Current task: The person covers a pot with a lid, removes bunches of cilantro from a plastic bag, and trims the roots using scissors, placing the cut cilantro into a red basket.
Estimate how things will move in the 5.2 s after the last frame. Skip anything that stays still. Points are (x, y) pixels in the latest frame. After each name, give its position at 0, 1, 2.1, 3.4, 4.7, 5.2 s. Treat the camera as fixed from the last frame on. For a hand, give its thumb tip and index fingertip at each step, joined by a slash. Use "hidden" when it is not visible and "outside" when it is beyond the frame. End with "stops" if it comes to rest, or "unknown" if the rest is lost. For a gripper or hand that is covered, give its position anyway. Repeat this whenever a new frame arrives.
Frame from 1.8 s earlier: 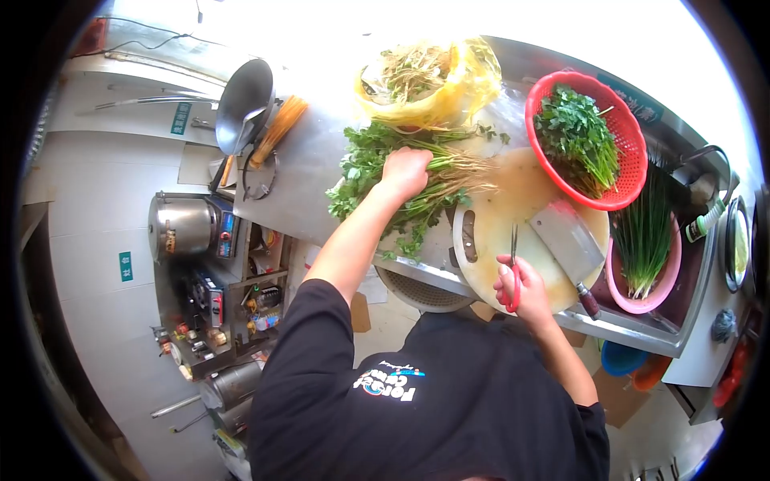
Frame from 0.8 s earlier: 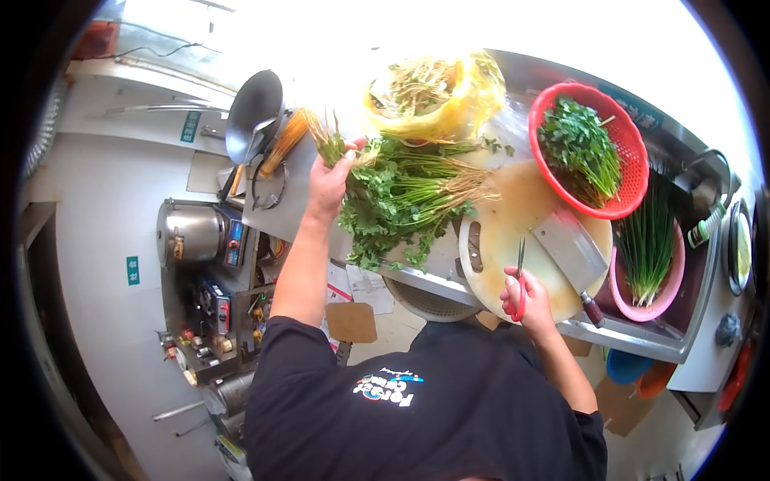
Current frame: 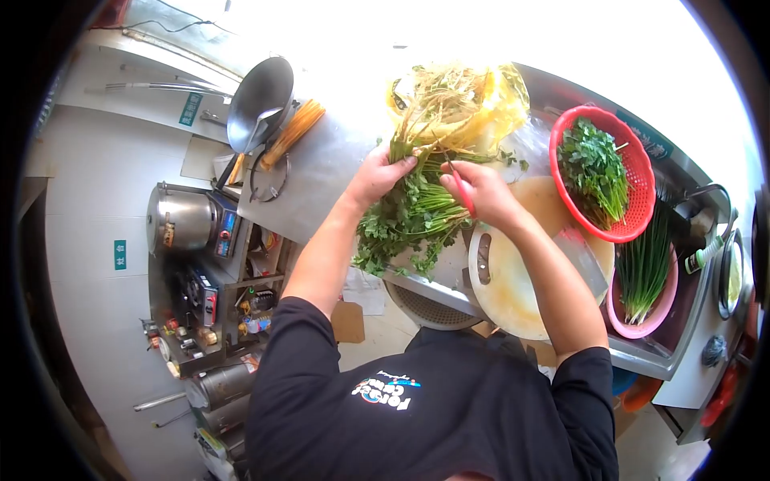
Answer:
red-handled scissors: (458, 183) (448, 121) (432, 108) (577, 289) (555, 325) (546, 308)
bunch of cilantro: (395, 162) (392, 127) (381, 141) (564, 111) (591, 168) (591, 168)
left hand: (415, 158)/(421, 148) (407, 98)/(422, 106) (409, 98)/(414, 110) (637, 171)/(663, 169) (476, 170)/(477, 170) (448, 177)/(450, 168)
right hand: (444, 177)/(445, 172) (431, 122)/(447, 129) (420, 110)/(439, 125) (573, 284)/(562, 279) (549, 319)/(546, 310) (540, 305)/(536, 297)

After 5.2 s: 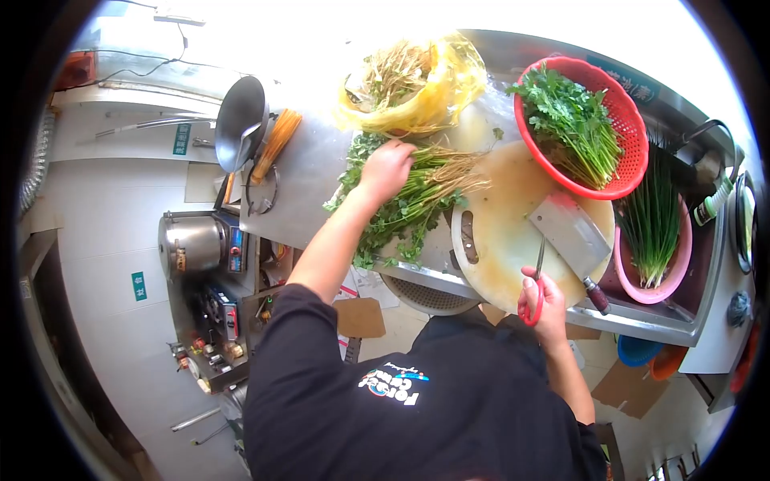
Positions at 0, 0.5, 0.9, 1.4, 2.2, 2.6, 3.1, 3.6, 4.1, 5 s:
red-handled scissors: (535, 283) (535, 287) (463, 221) (375, 87) (480, 198) (576, 300) (562, 283) (530, 286) (523, 288) (492, 252)
small bunch of cilantro: (387, 154) (388, 155) (336, 134) (319, 111) (365, 42) (571, 123) hidden hidden hidden hidden
bunch of cilantro: hidden hidden hidden hidden hidden hidden (403, 158) (398, 157) (398, 160) (352, 139)
left hand: (411, 160)/(413, 150) (397, 159)/(398, 150) (341, 130)/(351, 130) (338, 76)/(345, 84) (377, 47)/(387, 21) (581, 165)/(597, 154) (410, 156)/(416, 148) (418, 153)/(422, 144) (414, 164)/(416, 149) (350, 131)/(361, 122)
right hand: (527, 280)/(524, 272) (527, 283)/(523, 276) (448, 221)/(451, 200) (354, 94)/(374, 101) (466, 196)/(461, 193) (566, 295)/(561, 285) (552, 279)/(548, 269) (517, 284)/(517, 274) (512, 286)/(512, 276) (481, 252)/(486, 238)

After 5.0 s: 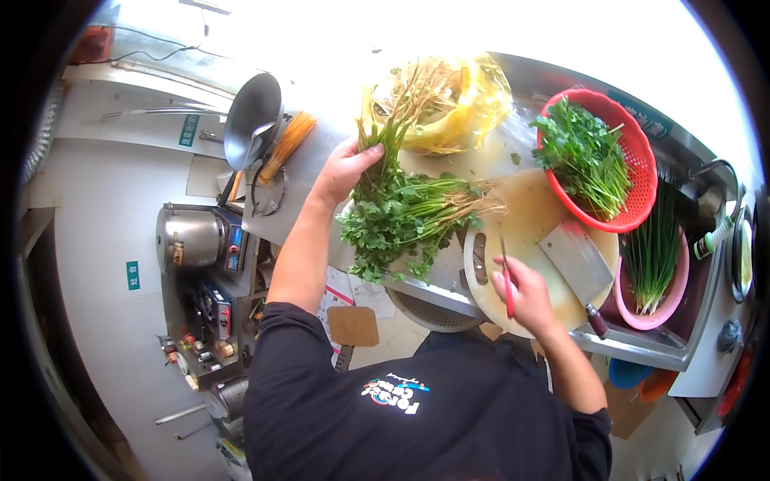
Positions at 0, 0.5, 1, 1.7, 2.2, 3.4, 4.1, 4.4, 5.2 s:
red-handled scissors: (507, 277) (417, 138) (405, 119) (418, 118) (412, 119) (508, 275) (547, 314) (510, 308) (502, 307)
bunch of cilantro: (380, 154) (361, 141) (347, 147) (353, 139) (346, 143) (492, 114) (586, 155) stops
left hand: (380, 146)/(390, 137) (367, 118)/(377, 125) (365, 114)/(366, 130) (373, 105)/(375, 113) (369, 104)/(363, 110) (535, 129)/(567, 110) (551, 144)/(551, 135) (428, 231)/(427, 227) (413, 242)/(411, 231)
right hand: (496, 277)/(501, 263) (395, 138)/(409, 124) (384, 120)/(402, 131) (403, 116)/(419, 128) (400, 120)/(419, 125) (499, 270)/(490, 272) (538, 314)/(530, 306) (499, 309)/(496, 307) (490, 304)/(487, 302)

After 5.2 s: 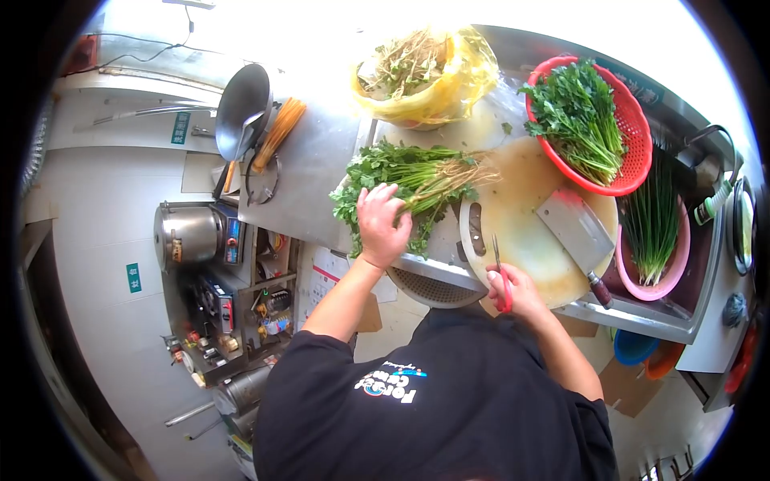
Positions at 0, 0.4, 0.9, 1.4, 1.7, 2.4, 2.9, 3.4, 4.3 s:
red-handled scissors: (502, 275) (503, 275) (506, 278) (448, 229) (389, 146) (388, 93) (387, 91) (391, 95) (455, 209)
bunch of cilantro: (397, 202) (405, 190) (385, 179) (342, 182) (339, 153) (343, 123) (346, 129) (348, 127) (269, 138)
left hand: (406, 213)/(403, 202) (417, 185)/(413, 173) (396, 178)/(396, 165) (349, 153)/(353, 140) (353, 119)/(358, 112) (356, 87)/(355, 80) (361, 87)/(363, 83) (359, 87)/(359, 83) (231, 100)/(226, 88)
right hand: (489, 273)/(486, 272) (491, 272)/(488, 272) (495, 275)/(491, 275) (432, 229)/(437, 217) (367, 143)/(380, 143) (367, 94)/(389, 109) (369, 91)/(388, 105) (376, 97)/(392, 102) (432, 203)/(433, 199)

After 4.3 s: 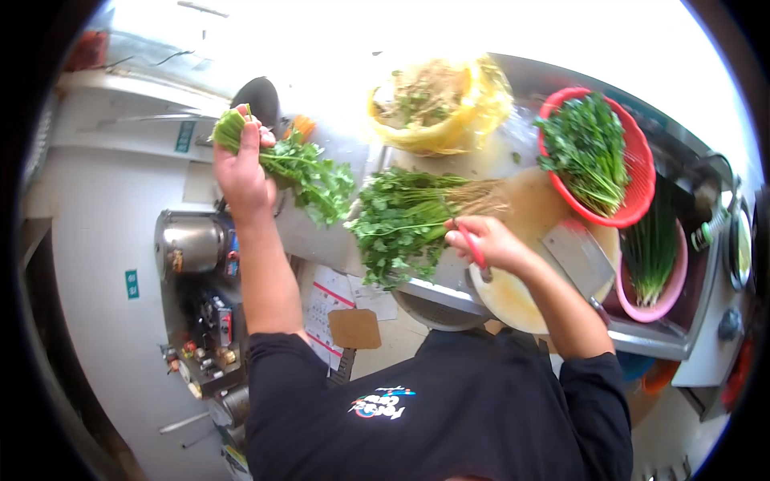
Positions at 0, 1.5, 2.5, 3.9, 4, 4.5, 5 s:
red-handled scissors: (469, 242) (518, 308) (514, 311) (415, 119) (412, 116) (466, 193) (562, 300)
bunch of cilantro: (286, 162) (586, 147) (586, 147) (586, 147) (586, 147) (586, 147) hidden
bunch of cilantro: hidden (417, 240) (422, 248) (368, 146) (360, 153) (320, 139) (586, 137)
left hand: (252, 124)/(247, 110) (436, 244)/(436, 230) (445, 254)/(443, 241) (387, 111)/(392, 120) (385, 112)/(388, 122) (349, 84)/(346, 82) (622, 197)/(627, 172)
right hand: (448, 236)/(447, 230) (507, 308)/(504, 303) (503, 309)/(501, 305) (390, 123)/(400, 119) (391, 122)/(403, 123) (443, 191)/(454, 209) (555, 299)/(543, 297)

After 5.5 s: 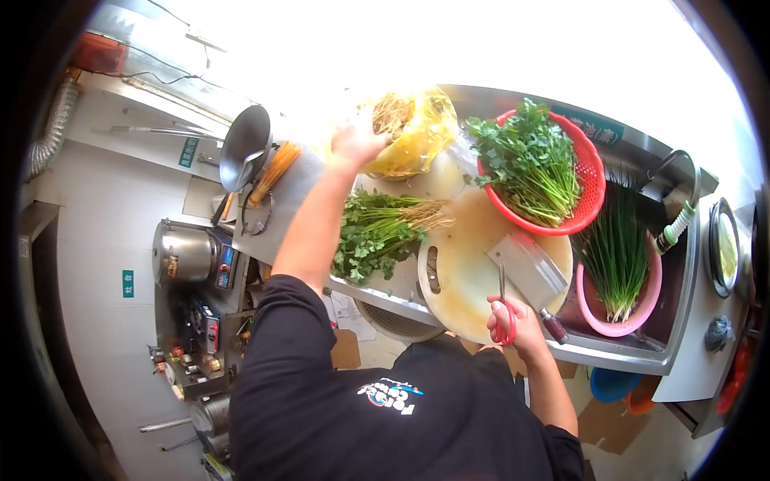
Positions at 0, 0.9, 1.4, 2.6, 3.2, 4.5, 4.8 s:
red-handled scissors: (503, 304) (474, 295) (464, 306) (461, 304) (397, 256) (382, 225) (371, 176)
bunch of cilantro: hidden hidden (370, 215) (363, 221) (366, 226) (290, 190) (313, 170)
left hand: (384, 121)/(372, 99) (342, 127)/(349, 122) (379, 217)/(380, 205) (359, 228)/(353, 214) (364, 235)/(368, 218) (295, 173)/(302, 161) (326, 153)/(328, 153)
right hand: (495, 303)/(490, 300) (464, 292)/(462, 290) (452, 303)/(453, 301) (449, 299)/(449, 299) (382, 245)/(391, 259) (368, 224)/(373, 232) (350, 178)/(364, 168)

